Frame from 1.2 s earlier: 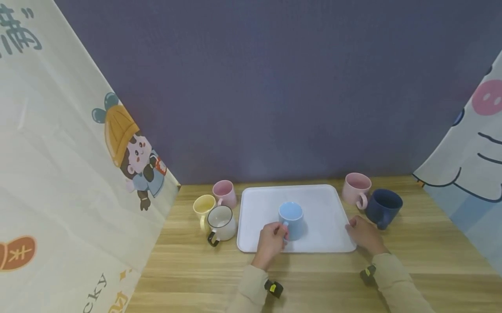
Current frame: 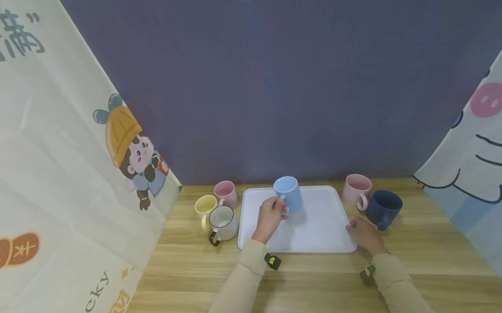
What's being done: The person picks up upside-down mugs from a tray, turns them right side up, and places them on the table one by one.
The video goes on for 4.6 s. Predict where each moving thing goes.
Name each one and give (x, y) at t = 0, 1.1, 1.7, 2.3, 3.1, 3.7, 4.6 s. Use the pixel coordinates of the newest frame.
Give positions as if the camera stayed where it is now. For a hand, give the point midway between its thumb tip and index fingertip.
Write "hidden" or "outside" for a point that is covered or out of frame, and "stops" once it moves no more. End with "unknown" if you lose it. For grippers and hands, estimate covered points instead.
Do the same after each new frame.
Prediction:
left hand: (287, 204) (277, 207) (274, 207) (274, 205) (280, 206) (292, 211) (257, 229)
right hand: (354, 228) (354, 227) (354, 227) (311, 211) (302, 205) (304, 206) (310, 215)

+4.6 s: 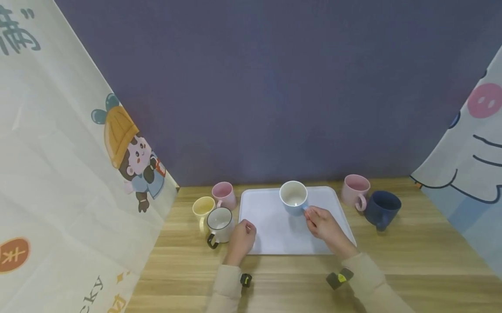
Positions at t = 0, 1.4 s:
light blue mug: (294, 198) (358, 207)
left hand: (256, 230) (259, 253)
right hand: (310, 217) (372, 222)

